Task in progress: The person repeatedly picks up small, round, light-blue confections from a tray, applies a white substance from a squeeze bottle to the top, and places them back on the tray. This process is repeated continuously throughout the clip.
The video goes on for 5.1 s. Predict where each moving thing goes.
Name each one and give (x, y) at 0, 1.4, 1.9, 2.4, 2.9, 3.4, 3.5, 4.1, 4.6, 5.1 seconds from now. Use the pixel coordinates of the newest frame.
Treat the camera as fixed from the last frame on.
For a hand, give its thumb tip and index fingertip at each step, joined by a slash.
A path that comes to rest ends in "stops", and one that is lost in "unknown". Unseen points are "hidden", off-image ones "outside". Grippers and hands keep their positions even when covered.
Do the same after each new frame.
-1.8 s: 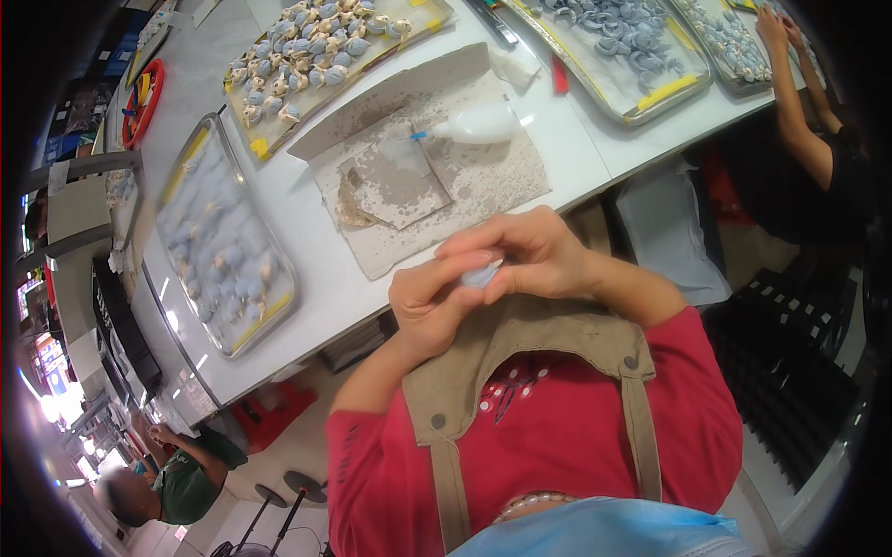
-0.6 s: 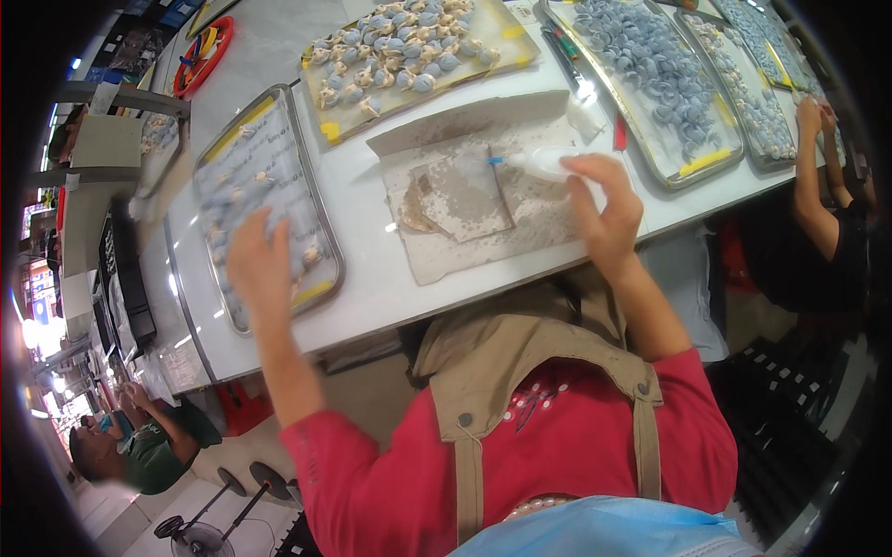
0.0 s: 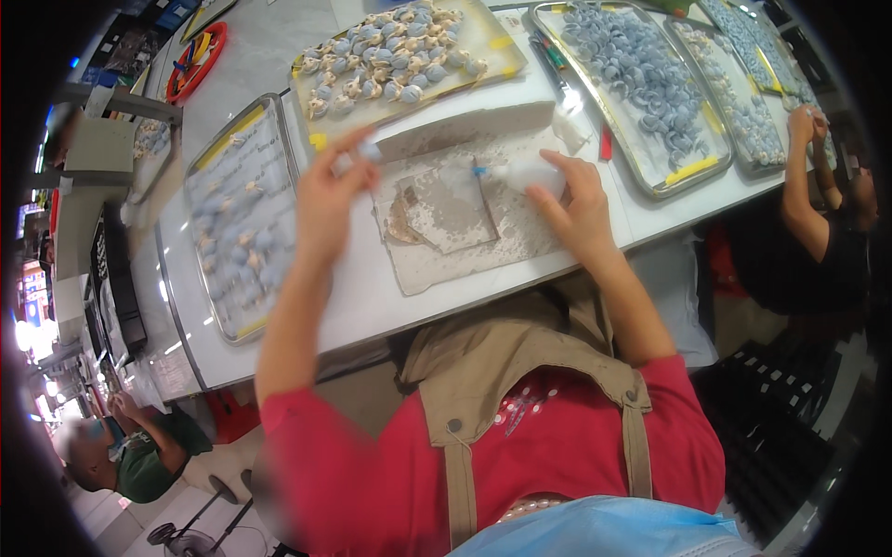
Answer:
white squeeze bottle with blue nozzle: (534, 174) (569, 282) (573, 266) (536, 189) (542, 173) stops
small round blue and cream piece: (367, 153) (483, 280) (476, 275) (481, 277) (506, 280) (500, 271) (500, 272) (503, 285) stops
small light-blue shell cap: hidden hidden hidden hidden (652, 127) (544, 261) (515, 283) (508, 290) stops
left hand: (367, 159)/(371, 141) (495, 294)/(482, 257) (481, 285)/(473, 254) (462, 277)/(485, 260) (494, 279)/(506, 264) (509, 293)/(499, 250) (508, 296)/(498, 250) (511, 307)/(504, 264) stops
right hand: (540, 188)/(550, 159) (555, 284)/(582, 261) (562, 264)/(584, 241) (572, 177)/(577, 168) (662, 123)/(661, 115) (566, 255)/(557, 241) (538, 282)/(530, 271) (526, 297)/(529, 283) stops

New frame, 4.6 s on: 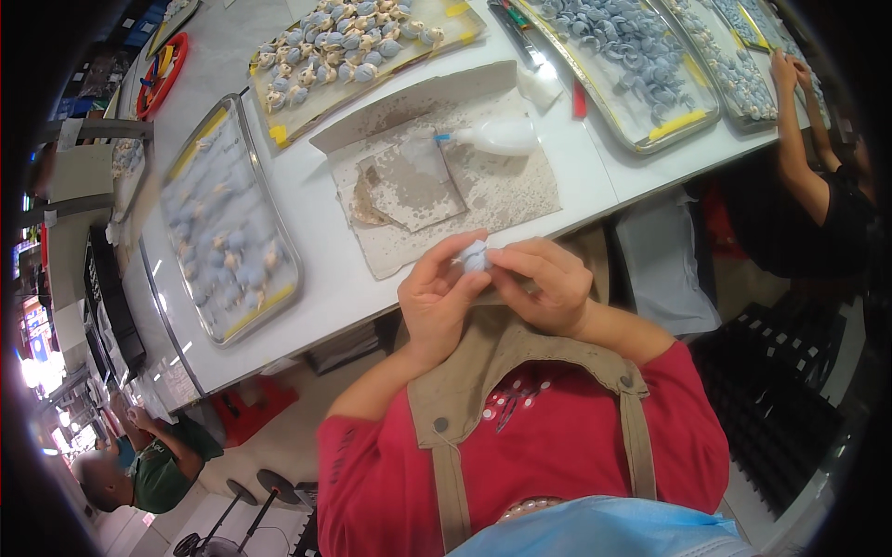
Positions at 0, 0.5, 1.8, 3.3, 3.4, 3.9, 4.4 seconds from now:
small round blue and cream piece: (472, 256) (474, 260) (481, 281) (252, 213) hidden hidden hidden
small light-blue shell cap: (477, 262) (478, 264) (481, 283) (252, 213) hidden hidden hidden
left hand: (483, 277)/(471, 235) (480, 278)/(469, 237) (482, 296)/(482, 270) (265, 213)/(250, 200) (239, 205)/(229, 196) (312, 92)/(306, 73) (453, 250)/(448, 220)
right hand: (500, 266)/(497, 252) (499, 270)/(497, 252) (489, 298)/(462, 257) (517, 191)/(530, 154) (523, 184)/(532, 155) (544, 156)/(543, 143) (511, 161)/(520, 131)

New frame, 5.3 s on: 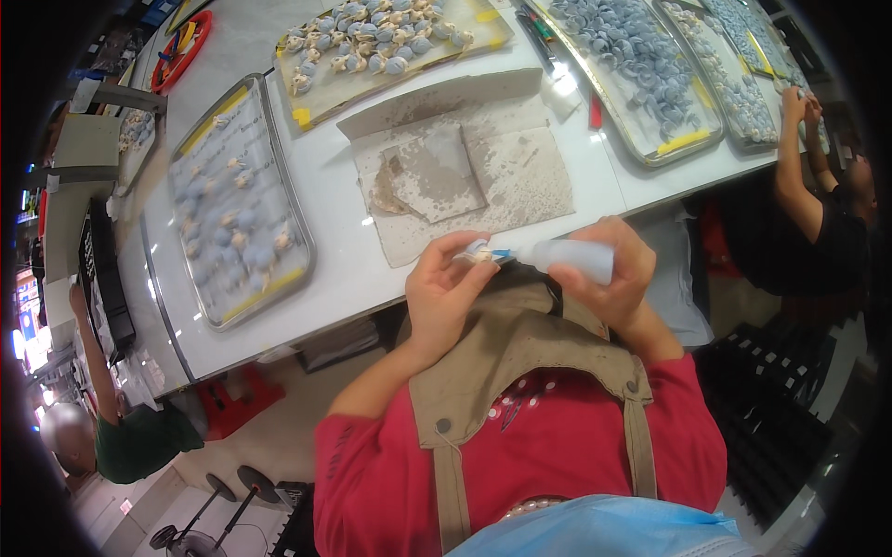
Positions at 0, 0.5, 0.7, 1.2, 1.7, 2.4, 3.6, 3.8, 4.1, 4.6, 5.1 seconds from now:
white squeeze bottle with blue nozzle: (569, 259) (570, 252) (572, 249) (567, 239) (528, 150) stops
small round blue and cream piece: (479, 253) (478, 252) (479, 250) (472, 252) (479, 257) (496, 237) (493, 250) (496, 251) (496, 254) (464, 269) hidden
small light-blue shell cap: hidden hidden hidden hidden hidden (576, 150) (497, 253) (498, 254) (497, 257) (464, 271) hidden
left hand: (488, 267)/(474, 235) (487, 264)/(474, 236) (485, 262)/(472, 236) (475, 259)/(464, 233) (476, 269)/(472, 236) (500, 259)/(493, 220) (494, 265)/(497, 233) (493, 267)/(499, 237) (491, 271)/(496, 240) (464, 284)/(464, 255) (259, 154)/(247, 152)
right hand: (549, 267)/(579, 239) (548, 260)/(579, 234) (552, 258)/(580, 232) (553, 239)/(575, 218) (581, 138)/(582, 135) (583, 162)/(579, 137) (520, 266)/(519, 254) (518, 267)/(520, 254) (511, 263)/(493, 222) (475, 275)/(452, 243) (545, 147)/(548, 133)

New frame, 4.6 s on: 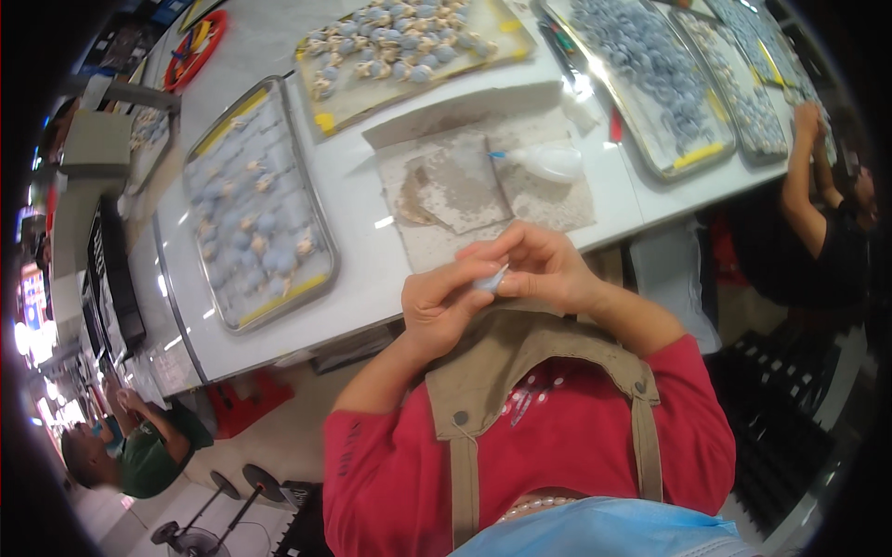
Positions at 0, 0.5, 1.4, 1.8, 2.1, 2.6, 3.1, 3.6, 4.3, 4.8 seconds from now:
white squeeze bottle with blue nozzle: (549, 163) (549, 163) (585, 198) (594, 260) (584, 268) (590, 259) (560, 176) (549, 158) stops
small round blue and cream piece: hidden hidden (498, 241) (499, 256) (498, 260) (500, 257) (495, 266) (512, 278) (514, 243) (510, 251)
left hand: (488, 295)/(489, 266) (279, 159)/(266, 156) (502, 251)/(494, 224) (510, 272)/(498, 239) (511, 276)/(498, 241) (508, 270)/(492, 242) (489, 276)/(492, 246) (499, 286)/(511, 257) (516, 260)/(510, 221) (514, 269)/(510, 230)
right hand: (500, 287)/(478, 255) (567, 161)/(570, 147) (578, 206)/(588, 188) (573, 266)/(602, 239) (562, 275)/(593, 245) (567, 265)/(595, 241) (564, 171)/(572, 164) (634, 73)/(636, 69) (543, 254)/(547, 233) (533, 268)/(536, 253)

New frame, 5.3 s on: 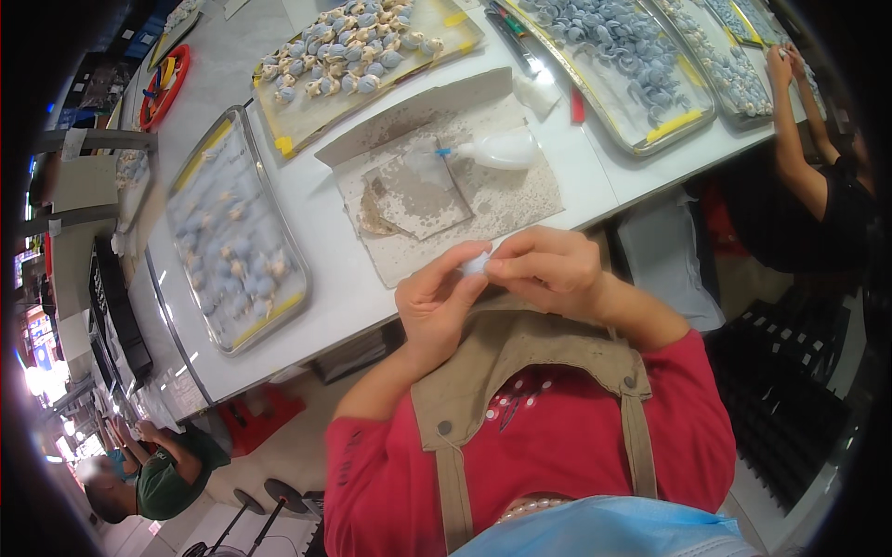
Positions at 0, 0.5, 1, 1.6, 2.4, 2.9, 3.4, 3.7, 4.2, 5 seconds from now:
white squeeze bottle with blue nozzle: (502, 150) (502, 150) (502, 150) (502, 150) (502, 150) (502, 150) (507, 155) (555, 222) (546, 257) (553, 222)
small round blue and cream piece: (474, 263) (471, 264) (483, 275) (467, 253) (348, 239) hidden hidden hidden hidden hidden
small light-blue shell cap: (477, 265) (474, 267) (482, 278) (467, 254) (348, 239) hidden hidden hidden hidden hidden
small round blue and cream piece: hidden hidden hidden hidden hidden (297, 92) (427, 233) (465, 250) (466, 260) (459, 254)
left hand: (480, 276)/(480, 246) (474, 281)/(468, 247) (477, 294)/(474, 262) (455, 261)/(454, 188) (360, 243)/(325, 214) (289, 95)/(291, 82) (428, 244)/(422, 209) (473, 264)/(458, 234) (478, 273)/(463, 242) (463, 265)/(453, 238)
right hand: (503, 273)/(497, 265) (494, 263)/(491, 218) (491, 298)/(477, 256) (470, 280)/(470, 234) (472, 228)/(466, 207) (536, 143)/(540, 122) (506, 168)/(517, 145) (548, 226)/(562, 201) (530, 264)/(555, 233) (540, 220)/(558, 198)

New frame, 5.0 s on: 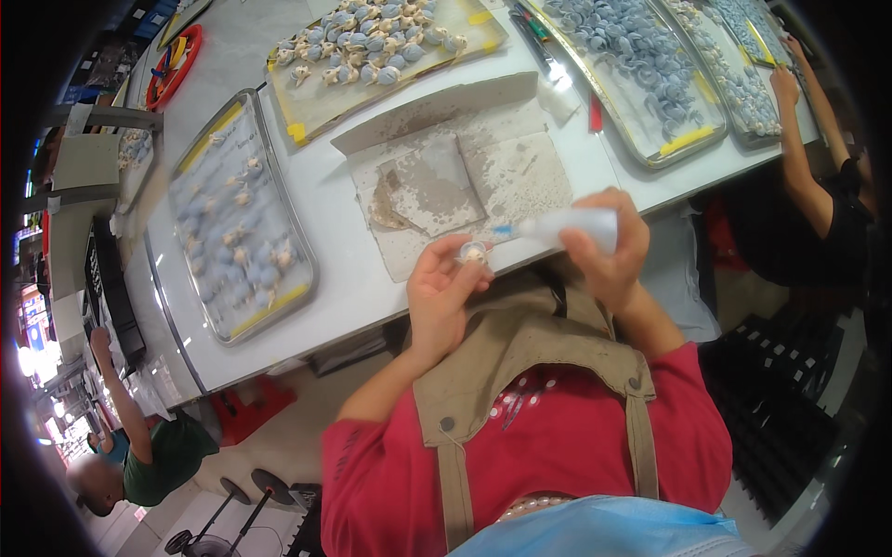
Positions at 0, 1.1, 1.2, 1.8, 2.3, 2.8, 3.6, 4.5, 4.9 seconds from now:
white squeeze bottle with blue nozzle: (573, 228) (525, 141) (525, 141) (525, 141) (525, 141) (525, 141) (525, 141) (523, 155) (580, 249)
small round blue and cream piece: (472, 253) (503, 237) (503, 238) (493, 245) (497, 265) (501, 263) (252, 223) hidden hidden
small light-blue shell cap: hidden (573, 173) (528, 233) (496, 252) (500, 268) (502, 265) (252, 223) hidden hidden
small round blue and cream piece: hidden hidden hidden hidden hidden hidden hidden (459, 245) (475, 258)
left hand: (477, 265)/(466, 238) (509, 259)/(500, 219) (511, 262)/(502, 217) (495, 264)/(490, 224) (500, 278)/(502, 248) (497, 278)/(499, 248) (259, 220)/(244, 212) (467, 252)/(454, 215) (488, 270)/(475, 238)
right hand: (558, 226)/(577, 205) (586, 177)/(583, 158) (545, 235)/(537, 214) (513, 266)/(519, 249) (521, 275)/(523, 264) (513, 272)/(487, 231) (558, 169)/(563, 149) (531, 177)/(541, 148) (566, 253)/(589, 223)

